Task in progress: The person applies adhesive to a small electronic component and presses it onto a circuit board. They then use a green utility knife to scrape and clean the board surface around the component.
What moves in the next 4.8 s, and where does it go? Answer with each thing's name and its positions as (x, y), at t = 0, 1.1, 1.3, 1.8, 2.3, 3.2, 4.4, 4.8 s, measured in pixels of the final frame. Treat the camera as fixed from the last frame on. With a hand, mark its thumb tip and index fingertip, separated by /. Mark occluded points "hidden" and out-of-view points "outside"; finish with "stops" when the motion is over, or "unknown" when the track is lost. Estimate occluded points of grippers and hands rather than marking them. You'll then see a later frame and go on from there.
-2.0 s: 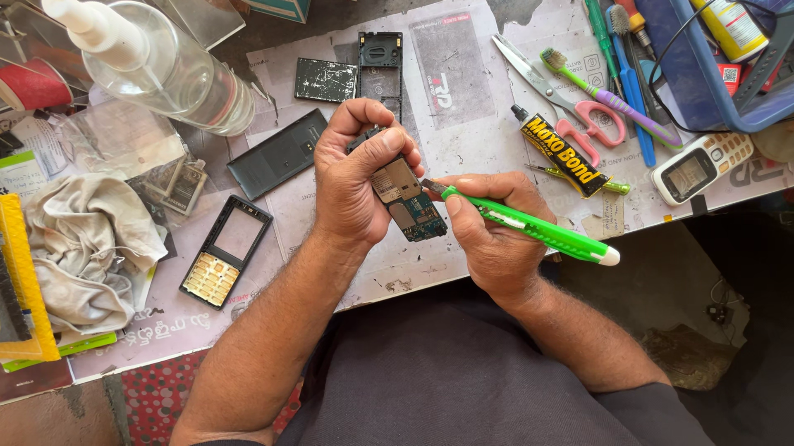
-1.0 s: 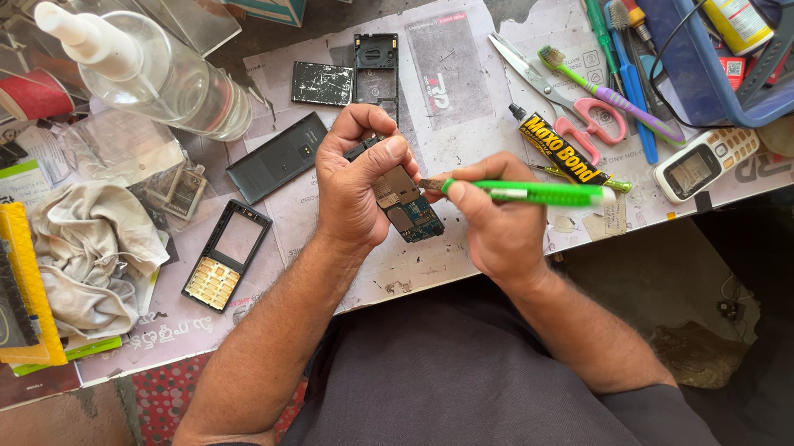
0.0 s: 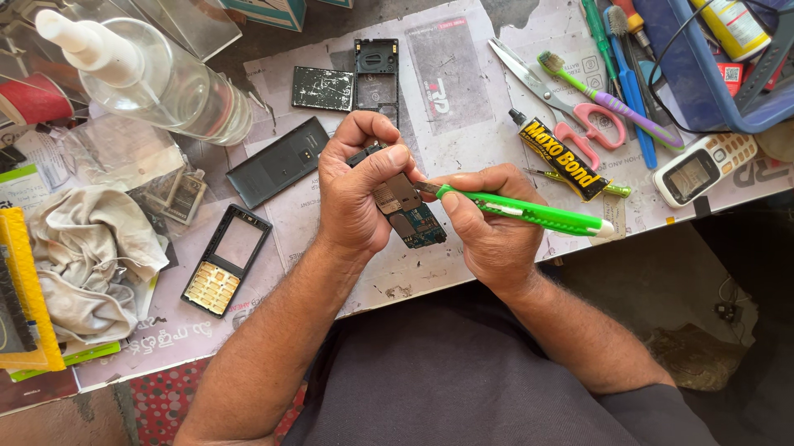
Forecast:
green utility knife: (517, 211) (515, 213) (515, 212) (515, 209) (517, 178) (517, 196) (519, 179) (527, 253)
left hand: (400, 152)/(390, 136) (394, 153)/(392, 130) (394, 153)/(392, 130) (398, 152)/(394, 129) (405, 156)/(396, 133) (403, 152)/(398, 132) (404, 150)/(400, 130) (379, 138)/(395, 120)
right hand: (451, 193)/(460, 182) (445, 193)/(456, 179) (446, 192)/(456, 178) (443, 189)/(454, 178) (453, 178)/(455, 168) (448, 190)/(454, 179) (467, 180)/(470, 173) (453, 216)/(472, 206)

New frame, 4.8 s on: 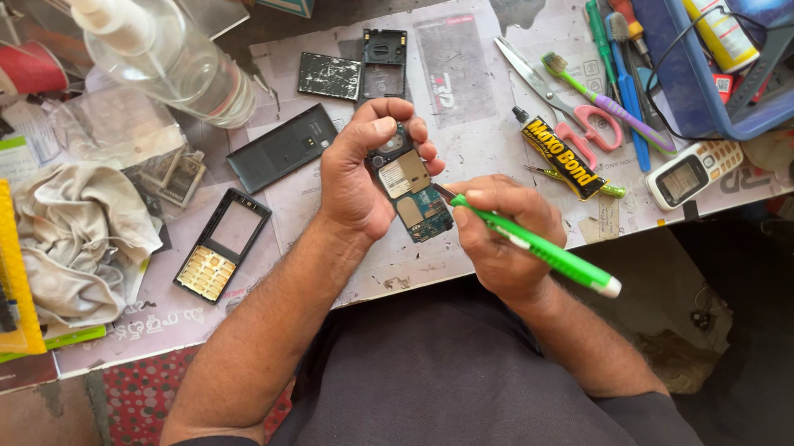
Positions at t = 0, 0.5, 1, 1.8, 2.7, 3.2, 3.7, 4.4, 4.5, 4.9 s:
phone circuit board: (407, 182) (403, 173) (410, 160) (415, 151) (426, 150) (428, 148) (422, 147) (424, 173) (419, 168) (403, 165)
green utility knife: (528, 243) (468, 267) (464, 268) (462, 262) (523, 236) (516, 238) (458, 256) (556, 213) (550, 217) (506, 239)
small metal shield cover: (403, 175) (403, 171) (410, 160) (420, 160) hidden hidden hidden (423, 164) (419, 157) (404, 154)
left hand: (386, 125)/(402, 109) (386, 133)/(394, 99) (396, 120)/(407, 98) (413, 124)/(407, 97) (423, 147)/(418, 92) (427, 152)/(419, 94) (422, 138)/(408, 93) (396, 115)/(439, 98) (391, 109)/(435, 96) (371, 101)/(422, 94)
right hand: (456, 206)/(476, 195) (410, 223)/(425, 216) (416, 212)/(432, 212) (427, 207)/(439, 207) (454, 196)/(477, 185) (445, 191)/(472, 183) (430, 204)/(432, 201) (481, 210)/(493, 181) (470, 209)/(486, 177) (445, 210)/(455, 192)

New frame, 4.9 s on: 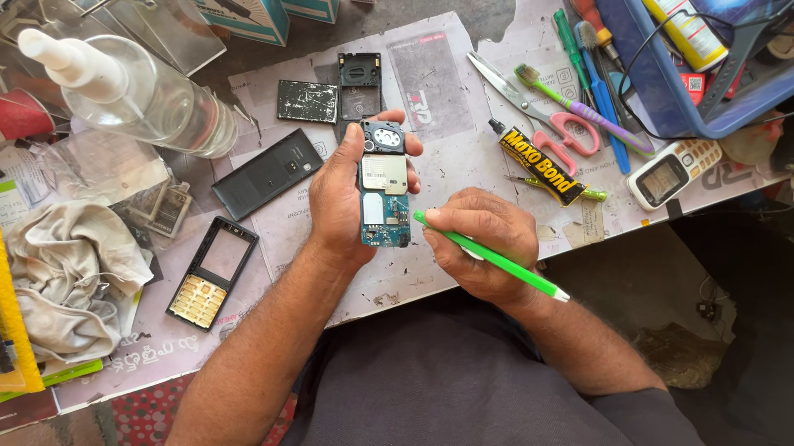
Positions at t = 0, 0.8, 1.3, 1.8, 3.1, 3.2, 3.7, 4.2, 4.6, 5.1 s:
phone circuit board: (385, 185) (384, 180) (382, 181) (383, 184) (389, 186) (393, 187) (402, 170) (379, 182) stops
green utility knife: (486, 254) (455, 268) (446, 271) (494, 254) (513, 240) (505, 224) (467, 216) (514, 213) (517, 241) (495, 212)
small metal shield cover: (385, 173) (385, 172) (381, 174) (380, 179) (388, 181) (393, 184) (422, 180) (449, 177) (451, 207) (451, 207)
left hand: (348, 126)/(399, 114) (351, 123)/(399, 109) (351, 125)/(396, 116) (351, 125)/(399, 117) (358, 131)/(402, 113) (370, 143)/(395, 112) (432, 184)/(393, 118) (359, 134)/(382, 113) (340, 126)/(381, 114) (338, 126)/(385, 113)
right hand: (426, 228)/(433, 211) (419, 240)/(412, 228) (414, 246)/(406, 232) (431, 231)/(440, 216) (455, 208)/(468, 187) (454, 190)/(464, 164) (415, 204)/(429, 172) (468, 179)/(481, 163) (481, 205)/(495, 193) (483, 191)/(472, 174)

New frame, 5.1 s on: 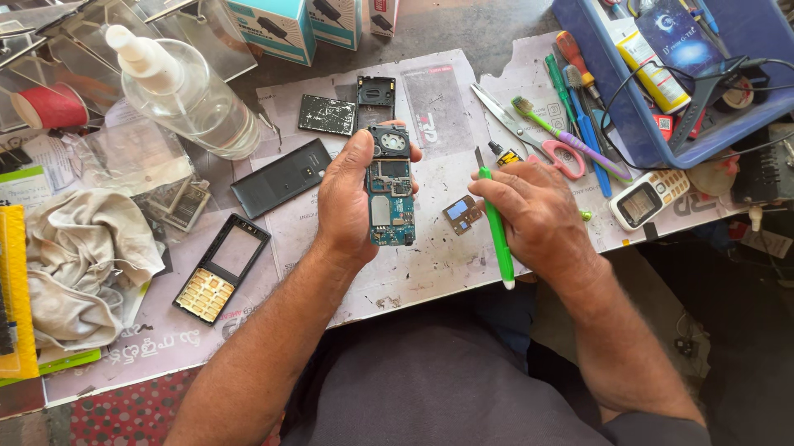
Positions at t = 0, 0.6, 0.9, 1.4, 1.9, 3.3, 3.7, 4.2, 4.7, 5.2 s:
phone circuit board: (391, 186) (387, 179) (388, 181) (377, 177) (376, 177) (382, 179) (381, 181) (382, 182) (388, 188) (389, 189)
green utility knife: (495, 221) (533, 240) (488, 256) (470, 236) (463, 228) (462, 231) (466, 225) (463, 242) (467, 233) (469, 227)
left hand: (359, 133)/(401, 126) (347, 127)/(400, 121) (358, 138)/(402, 119) (337, 134)/(386, 116) (336, 134)/(387, 117) (345, 137)/(397, 119) (348, 137)/(398, 121) (348, 140)/(401, 122) (357, 143)/(411, 130) (359, 142)/(411, 131)
right hand: (485, 202)/(476, 184) (496, 227)/(485, 203) (444, 246)/(453, 226) (443, 233)/(446, 213) (445, 230)/(442, 211) (442, 237)/(440, 213) (450, 224)/(444, 209) (435, 241)/(440, 217) (449, 232)/(446, 215) (456, 223)/(447, 210)

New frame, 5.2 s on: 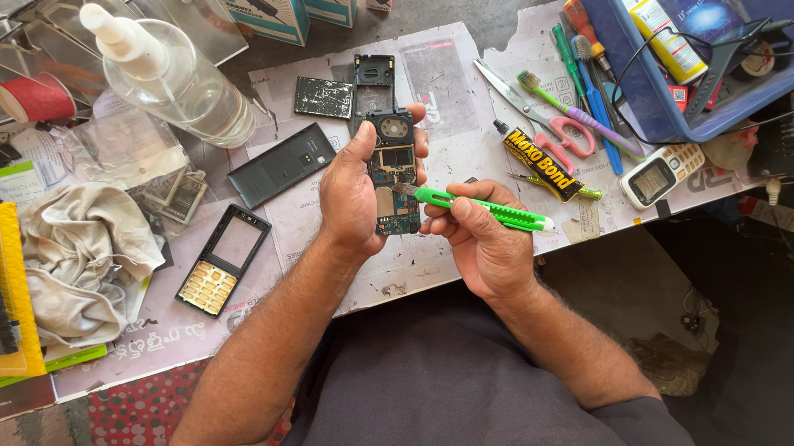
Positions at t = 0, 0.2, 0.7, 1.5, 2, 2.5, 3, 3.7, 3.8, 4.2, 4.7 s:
phone circuit board: (395, 171) (395, 172) (388, 166) (381, 163) (373, 162) stops
green utility knife: (478, 208) (476, 206) (478, 248) (471, 257) (452, 273) (457, 270) (444, 273) (456, 265) (456, 262) (455, 257) (432, 265)
left hand: (361, 122)/(415, 109) (362, 122)/(417, 109) (350, 122)/(405, 103) (344, 116)/(397, 101) (341, 123)/(373, 105) (337, 121)/(366, 102) (341, 119)/(361, 101) (340, 119)/(362, 102) (339, 120)/(364, 102) (347, 123)/(364, 100) (363, 122)/(354, 101)
right hand: (464, 204)/(455, 192) (467, 201)/(455, 190) (446, 241)/(451, 224) (431, 253)/(441, 237) (415, 261)/(417, 249) (418, 258)/(425, 242) (421, 257)/(416, 247) (422, 247)/(430, 233) (420, 246)/(432, 230) (418, 244)/(429, 228) (413, 245)/(409, 233)

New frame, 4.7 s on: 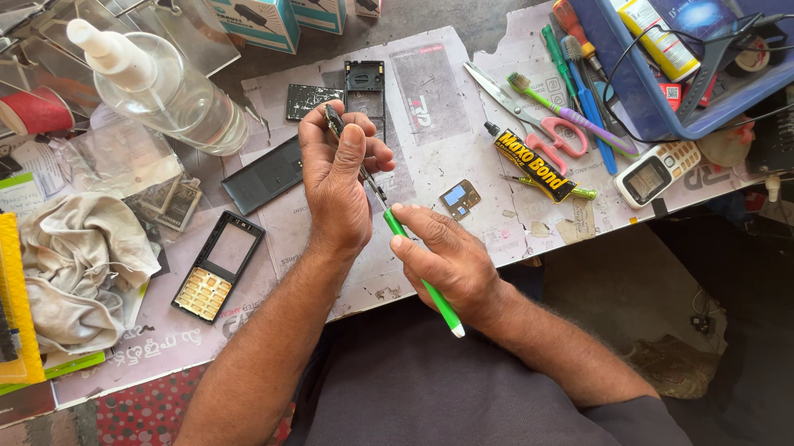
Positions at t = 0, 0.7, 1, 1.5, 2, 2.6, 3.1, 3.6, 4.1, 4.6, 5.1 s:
phone circuit board: (359, 161) (355, 159) (356, 159) (353, 158) (364, 161) (366, 163) (367, 162) (370, 165) (377, 169) (381, 173) (383, 176)
green utility knife: (421, 269) (427, 262) (413, 267) (468, 224) (462, 221) (461, 203) (461, 203) (463, 201) (471, 207) (471, 201) (467, 195)
left hand: (348, 127)/(341, 106) (341, 127)/(339, 110) (337, 124)/(337, 111) (307, 116)/(359, 98) (311, 120)/(374, 94) (318, 124)/(382, 100) (317, 122)/(384, 97) (324, 124)/(389, 103) (334, 127)/(399, 105) (341, 135)/(405, 111) (344, 134)/(409, 114)
right hand: (402, 249)/(396, 237) (400, 242)/(401, 232) (396, 248)/(392, 239) (433, 225)/(435, 204) (431, 220)/(433, 201) (440, 201)/(437, 187) (441, 201)/(438, 187) (438, 201)/(437, 187) (444, 205)/(447, 189) (444, 203)/(445, 186) (448, 197)/(444, 186)

